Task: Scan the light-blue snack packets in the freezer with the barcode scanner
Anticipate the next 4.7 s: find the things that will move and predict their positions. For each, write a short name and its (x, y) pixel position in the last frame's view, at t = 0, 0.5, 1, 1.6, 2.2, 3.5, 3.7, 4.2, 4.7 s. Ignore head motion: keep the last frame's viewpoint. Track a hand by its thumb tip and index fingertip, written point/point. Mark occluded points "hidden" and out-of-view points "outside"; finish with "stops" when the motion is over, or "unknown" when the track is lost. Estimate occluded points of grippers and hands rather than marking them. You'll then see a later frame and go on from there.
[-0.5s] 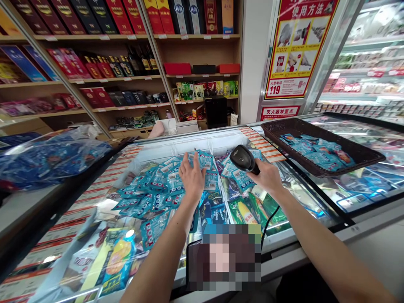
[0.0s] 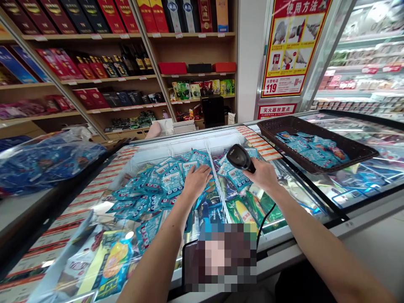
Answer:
black barcode scanner: (240, 158) (241, 156) (240, 157) (233, 165) (230, 170) (240, 158) stops
light-blue snack packet: hidden (230, 171) (229, 174) (217, 164) (215, 161) (202, 161) stops
left hand: (211, 176)/(214, 171) (217, 172)/(218, 168) (236, 185)/(229, 169) (213, 168)/(213, 166) (212, 168)/(212, 166) (198, 166)/(198, 158) (200, 169)/(202, 162) (230, 180)/(222, 168) (227, 177)/(217, 170)
right hand: (245, 169)/(249, 164) (246, 168)/(250, 162) (245, 168)/(250, 162) (241, 175)/(242, 167) (239, 180)/(239, 171) (245, 170)/(249, 164) stops

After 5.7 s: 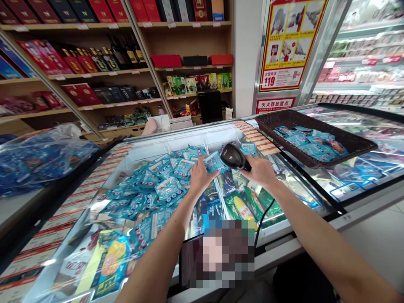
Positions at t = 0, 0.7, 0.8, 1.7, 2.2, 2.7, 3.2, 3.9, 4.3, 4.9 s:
black barcode scanner: (234, 157) (228, 166) (227, 166) (227, 168) (232, 160) (235, 158) (239, 155) (241, 154) (240, 154) (233, 163)
light-blue snack packet: (215, 162) (210, 157) (210, 157) (210, 158) (206, 157) (198, 158) (198, 158) hidden hidden hidden
light-blue snack packet: hidden hidden hidden hidden hidden hidden (225, 158) (228, 159) (224, 158) (213, 161)
left hand: (218, 172)/(207, 157) (209, 165)/(207, 162) (209, 165)/(206, 163) (209, 165)/(206, 163) (206, 164)/(202, 159) (208, 170)/(215, 165) (218, 172)/(221, 162) (233, 170)/(227, 157) (223, 163)/(223, 161) (206, 163)/(203, 156)
right hand: (241, 168)/(245, 162) (238, 175)/(238, 166) (237, 176)/(237, 167) (237, 177)/(236, 168) (240, 172)/(241, 163) (242, 169)/(246, 162) (244, 165)/(250, 161) (246, 163)/(252, 159) (245, 163)/(251, 160) (242, 173)/(243, 165)

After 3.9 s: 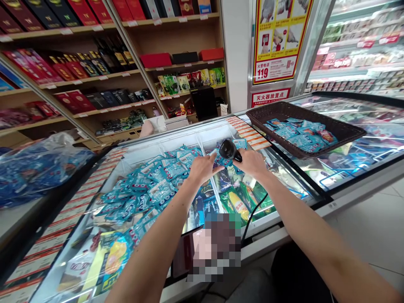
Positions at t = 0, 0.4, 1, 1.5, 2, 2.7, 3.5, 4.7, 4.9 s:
black barcode scanner: (229, 151) (228, 152) (221, 161) (220, 163) (219, 163) (228, 150) (229, 151) (220, 165) (222, 158)
light-blue snack packet: (217, 157) (212, 157) (200, 160) (198, 161) (198, 162) (186, 158) (186, 158) hidden hidden
light-blue snack packet: hidden hidden hidden hidden hidden hidden (220, 160) (209, 151) (206, 151)
left hand: (222, 167)/(216, 154) (212, 161)/(213, 159) (195, 163)/(191, 156) (194, 163)/(193, 157) (193, 163)/(193, 157) (205, 169)/(207, 161) (216, 168)/(218, 158) (207, 160)/(205, 153) (206, 159)/(202, 152)
right hand: (234, 160)/(241, 155) (233, 160)/(239, 156) (230, 170)/(231, 162) (229, 172)/(230, 163) (229, 172)/(230, 163) (234, 160)/(240, 154) (235, 160)/(240, 155) (230, 172)/(230, 165) (232, 168)/(232, 159)

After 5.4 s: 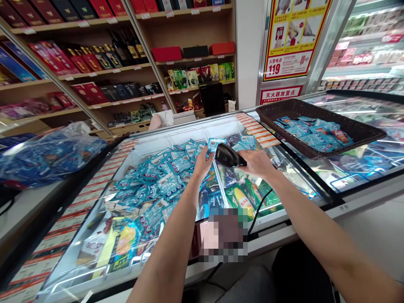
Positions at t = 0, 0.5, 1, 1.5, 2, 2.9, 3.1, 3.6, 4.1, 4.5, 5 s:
black barcode scanner: (229, 156) (229, 155) (229, 155) (232, 153) (239, 158) (240, 161) (240, 162) (251, 146) (263, 134) (259, 139) (233, 140)
light-blue snack packet: (216, 146) (216, 146) (216, 145) (213, 145) (200, 158) hidden hidden hidden hidden hidden hidden
light-blue snack packet: hidden hidden hidden hidden hidden hidden hidden hidden hidden (242, 158) (221, 158)
left hand: (214, 153)/(212, 147) (214, 152)/(211, 146) (213, 153)/(210, 145) (215, 154)/(207, 141) (200, 165)/(195, 150) (197, 175)/(203, 164) (200, 169)/(201, 164) (229, 155)/(226, 146) (262, 151)/(256, 138) (250, 161)/(245, 150) (224, 158)/(223, 148)
right hand: (239, 165)/(239, 157) (239, 165)/(239, 156) (239, 164)/(239, 155) (242, 163)/(242, 155) (250, 168)/(248, 158) (251, 171)/(248, 162) (250, 170)/(247, 160) (257, 158)/(260, 150) (265, 146)/(269, 143) (261, 151)/(266, 147) (238, 150)/(244, 148)

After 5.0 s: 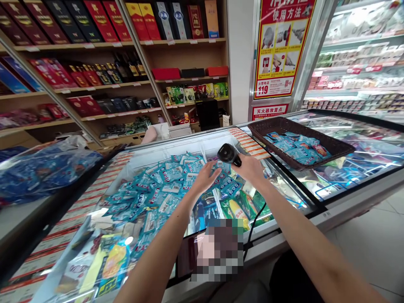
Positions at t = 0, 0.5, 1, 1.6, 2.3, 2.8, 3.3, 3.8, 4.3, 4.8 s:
black barcode scanner: (229, 155) (225, 163) (224, 165) (223, 165) (213, 175) (211, 175) (223, 167) stops
light-blue snack packet: (218, 171) (206, 177) (197, 171) (195, 170) (197, 168) (196, 167) (189, 168) (190, 167) hidden hidden
light-blue snack packet: hidden hidden hidden hidden hidden hidden (213, 177) (213, 177) (209, 174) (202, 169)
left hand: (220, 172)/(219, 162) (212, 183)/(205, 171) (213, 188)/(206, 173) (198, 175)/(187, 162) (196, 174)/(192, 163) (196, 174)/(192, 164) (193, 176)/(196, 168) (203, 183)/(210, 176) (217, 181)/(208, 171) (213, 181)/(205, 176)
right hand: (234, 164)/(239, 162) (230, 172)/(233, 167) (230, 174)/(233, 168) (229, 175)/(232, 168) (221, 183)/(220, 175) (219, 183)/(220, 175) (229, 176)/(232, 169) stops

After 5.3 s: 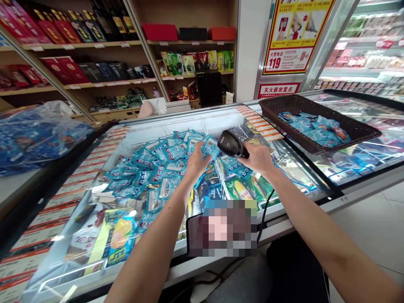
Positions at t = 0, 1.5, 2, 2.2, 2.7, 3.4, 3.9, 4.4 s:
black barcode scanner: (232, 146) (234, 143) (236, 140) (237, 140) (237, 139) (236, 142) (230, 150) (227, 154)
light-blue snack packet: hidden (231, 161) (231, 161) (231, 161) (224, 157) (211, 147) stops
left hand: (212, 156)/(206, 144) (202, 154)/(200, 140) (206, 155)/(208, 146) (204, 156)/(210, 148) (230, 166)/(221, 154) (212, 154)/(206, 145) (209, 152)/(209, 148) (209, 153)/(207, 152)
right hand: (240, 156)/(242, 148) (241, 154)/(244, 147) (242, 152)/(247, 146) (243, 152)/(247, 145) (243, 152)/(247, 144) (242, 153)/(246, 146) (238, 160)/(240, 152) (236, 163)/(237, 156)

